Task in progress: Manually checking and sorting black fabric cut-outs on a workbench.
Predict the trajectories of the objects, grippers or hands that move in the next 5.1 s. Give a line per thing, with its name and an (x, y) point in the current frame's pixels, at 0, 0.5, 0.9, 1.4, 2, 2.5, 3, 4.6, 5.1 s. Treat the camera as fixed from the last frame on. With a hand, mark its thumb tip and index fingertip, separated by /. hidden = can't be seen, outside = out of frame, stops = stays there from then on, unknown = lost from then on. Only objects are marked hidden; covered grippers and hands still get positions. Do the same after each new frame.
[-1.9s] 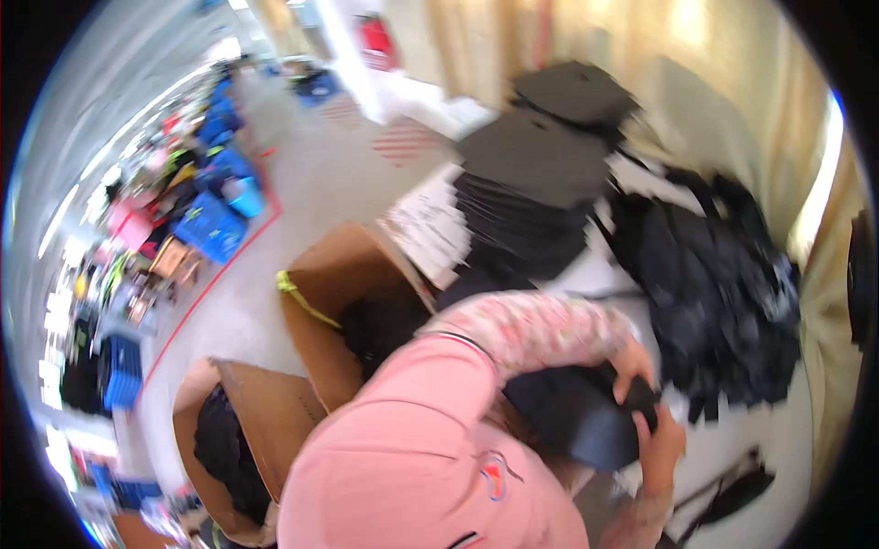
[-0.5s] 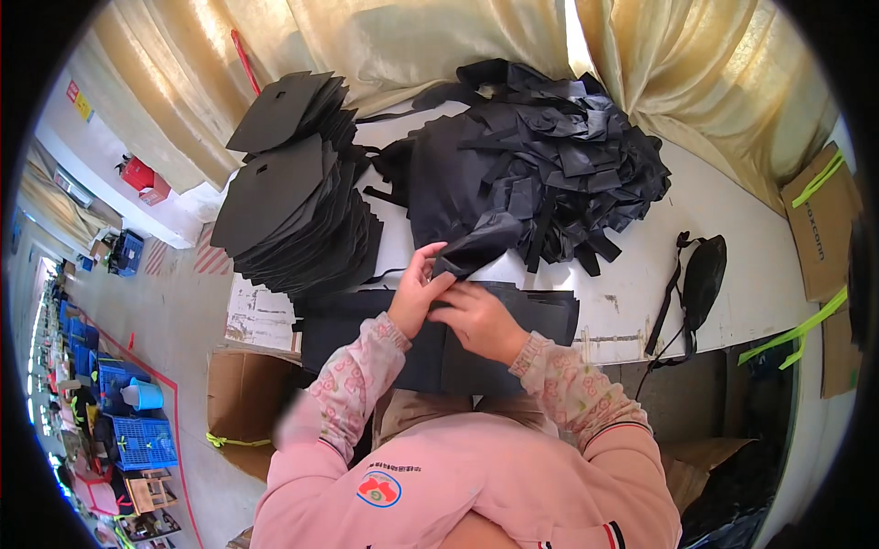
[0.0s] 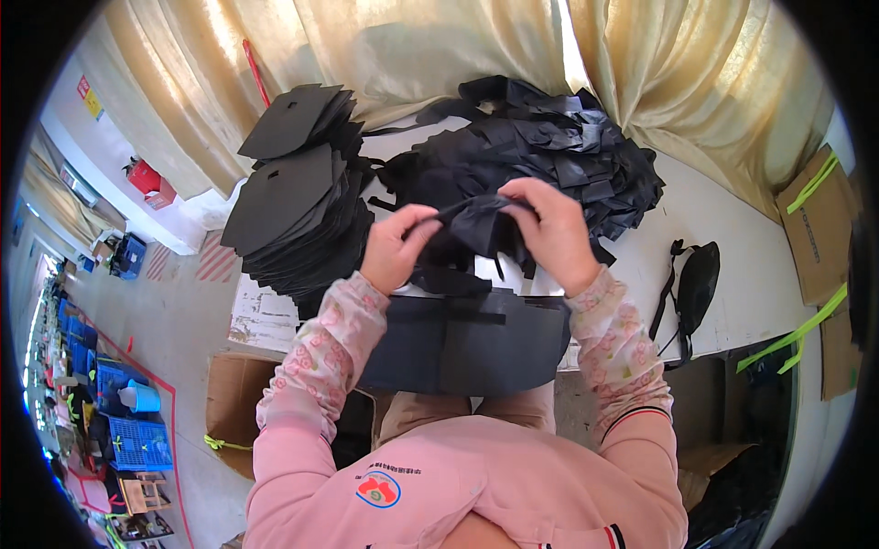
black fabric panel with strap: (467, 231) (478, 225) (469, 219) (414, 287) (430, 344) (423, 343) (388, 337) (339, 315) (339, 315)
stiff black slotted sheet: (279, 196) (279, 196) (279, 196) (279, 196) (279, 196) (279, 196) (279, 196) (454, 314) (450, 328)
left hand: (435, 226)/(436, 219) (463, 234)/(462, 203) (448, 214)/(445, 197) (292, 275)/(303, 253) (313, 333)/(309, 321) (320, 326)/(312, 311) (345, 317)/(343, 293) (379, 366)/(393, 327) (429, 301)/(430, 292)
right hand: (508, 210)/(509, 193) (513, 196)/(520, 166) (487, 250)/(490, 233) (562, 361)/(562, 354) (544, 320)/(546, 310) (505, 365)/(496, 323) (456, 342)/(452, 290) (441, 296)/(437, 283) (464, 291)/(449, 303)

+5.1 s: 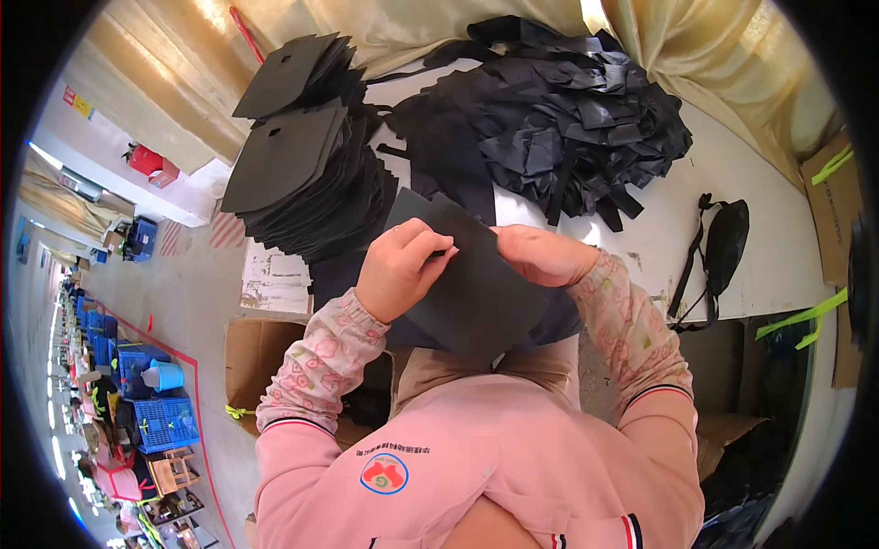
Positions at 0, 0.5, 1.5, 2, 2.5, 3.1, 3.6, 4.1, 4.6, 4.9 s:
black fabric panel with strap: (338, 277) (416, 290) (425, 302) (425, 302) (425, 302) (425, 302) (425, 302) (425, 302) (425, 302) hidden
black fabric panel with strap: (446, 154) (446, 154) (446, 154) (457, 167) (465, 157) (460, 179) (461, 178) (421, 203) (448, 327) (446, 299)
stiff black slotted sheet: (470, 281) (528, 300) (520, 301) stops
left hand: (446, 251)/(446, 242) (250, 262)/(250, 262) (507, 286)/(528, 267) (461, 244)/(467, 222) (451, 197)/(449, 189) (469, 208)/(452, 154) (433, 192)/(438, 167) (318, 215)/(322, 188) (327, 296)/(318, 296) (353, 281)/(340, 282)
right hand: (485, 240)/(468, 253) (548, 272)/(551, 253) (539, 281)/(547, 257) (536, 289)/(539, 265) (535, 215)/(543, 185) (502, 200)/(464, 170) (495, 192)/(507, 149) (565, 279)/(566, 259) (571, 305)/(574, 292) (549, 285)/(553, 251)

